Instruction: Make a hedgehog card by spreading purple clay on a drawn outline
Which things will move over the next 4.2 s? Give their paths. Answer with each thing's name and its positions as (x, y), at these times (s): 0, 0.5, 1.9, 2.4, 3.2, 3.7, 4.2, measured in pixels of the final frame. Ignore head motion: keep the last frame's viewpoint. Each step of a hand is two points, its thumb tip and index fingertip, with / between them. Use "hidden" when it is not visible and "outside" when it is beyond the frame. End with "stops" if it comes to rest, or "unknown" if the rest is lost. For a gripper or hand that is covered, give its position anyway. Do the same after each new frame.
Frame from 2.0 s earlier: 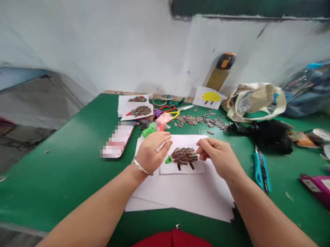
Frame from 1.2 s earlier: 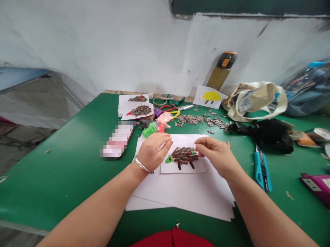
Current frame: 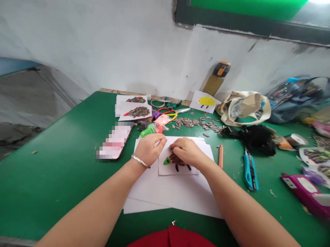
hedgehog card with green head and seed spines: (177, 161) (177, 161) (179, 156) (177, 154) (185, 151) (179, 147) (159, 131)
left hand: (166, 138)/(168, 143) (166, 140)/(167, 144) (163, 144)/(168, 140) (165, 143)/(166, 138) (174, 148)/(172, 141) (167, 139)/(166, 136) (149, 124)/(146, 122)
right hand: (177, 147)/(170, 152) (182, 150)/(169, 150) (197, 150)/(190, 151) (196, 147)/(190, 141) (198, 140)/(196, 136) (196, 138)/(195, 139) (174, 123)/(177, 126)

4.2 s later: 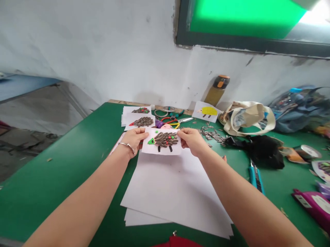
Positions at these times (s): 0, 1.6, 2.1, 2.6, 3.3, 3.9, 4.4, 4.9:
hedgehog card with green head and seed spines: (162, 141) (138, 111) (138, 110) stops
left hand: (152, 134)/(150, 132) (125, 110)/(124, 110) unknown
right hand: (176, 133)/(179, 137) (151, 105)/(151, 106) (159, 115)/(158, 118) (151, 113)/(150, 115) (173, 156)/(172, 163) (191, 197)/(183, 179) (192, 194)/(184, 178) (191, 220)/(183, 182)

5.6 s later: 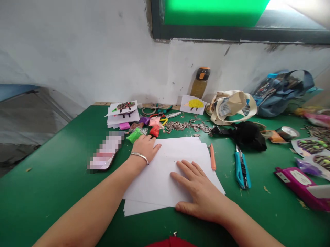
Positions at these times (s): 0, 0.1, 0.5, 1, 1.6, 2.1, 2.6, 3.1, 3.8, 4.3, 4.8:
white paper sheet: (170, 168) (170, 168) (170, 168) (168, 169) (168, 163) (167, 175) (168, 175) (170, 167) (173, 164) (175, 165) (173, 170)
left hand: (160, 144)/(156, 141) (160, 146)/(156, 142) (162, 161)/(161, 149) (153, 149)/(154, 147) (140, 138)/(140, 144) (139, 145)/(141, 140) (140, 146)/(143, 142) (140, 147)/(145, 144) (141, 148)/(146, 145) (142, 149)/(147, 146) (141, 150)/(148, 148)
right hand: (178, 210)/(171, 175) (178, 209)/(171, 175) (179, 205)/(169, 184) (178, 193)/(171, 194) (187, 183)/(182, 186) (182, 200)/(176, 201) (143, 241)/(135, 199) (176, 159)/(178, 147) (155, 197)/(151, 168) (150, 186)/(148, 162) (158, 182)/(155, 161)

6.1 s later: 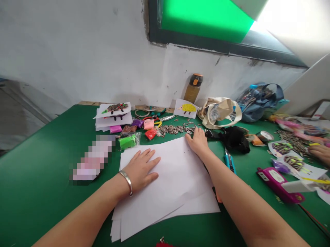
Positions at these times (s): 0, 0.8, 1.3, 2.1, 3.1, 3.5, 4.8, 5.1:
white paper sheet: (164, 178) (164, 178) (164, 178) (164, 178) (164, 178) (164, 178) (161, 166) (164, 172)
pile of sunflower seeds: (179, 130) (174, 130) (175, 130) (170, 135) stops
left hand: (155, 174)/(160, 159) (156, 174)/(160, 159) (154, 176)/(160, 160) (153, 177)/(160, 161) (154, 180)/(163, 164) (154, 175)/(163, 164) (129, 136)/(133, 137) unknown
right hand: (187, 134)/(196, 128) (181, 128)/(186, 125) (183, 120)/(185, 117) (166, 127)/(160, 127) (179, 121)/(173, 122) (160, 186)/(157, 187) (169, 181)/(165, 186) (167, 210)/(161, 212)

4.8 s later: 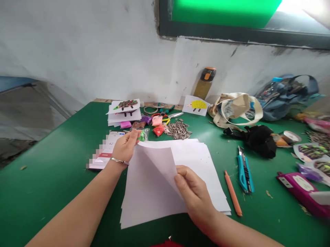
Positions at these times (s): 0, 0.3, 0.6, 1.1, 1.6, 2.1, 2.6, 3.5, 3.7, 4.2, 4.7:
white paper sheet: (168, 162) (171, 168) (166, 173) (159, 160) (166, 188) (169, 188) (179, 176) (176, 164) (175, 166) (174, 167) (176, 171)
right hand: (177, 177)/(172, 181) (174, 205)/(168, 206) (166, 222)/(160, 221) (194, 180)/(191, 187) (202, 198)/(191, 207) (175, 140)/(168, 145) outside/(184, 208) (197, 190)/(211, 167) (195, 193)/(193, 177) (195, 196)/(190, 188) (186, 151)/(179, 148)

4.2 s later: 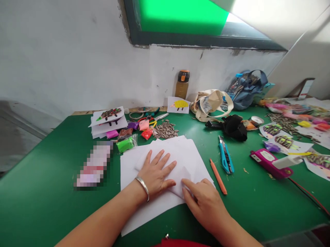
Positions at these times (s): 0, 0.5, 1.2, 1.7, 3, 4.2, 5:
right hand: (187, 189)/(182, 182) (175, 150)/(169, 148) (170, 149)/(165, 148) (170, 148)/(168, 151) (163, 148)/(165, 152) (156, 147)/(156, 151) (154, 146)/(154, 152)

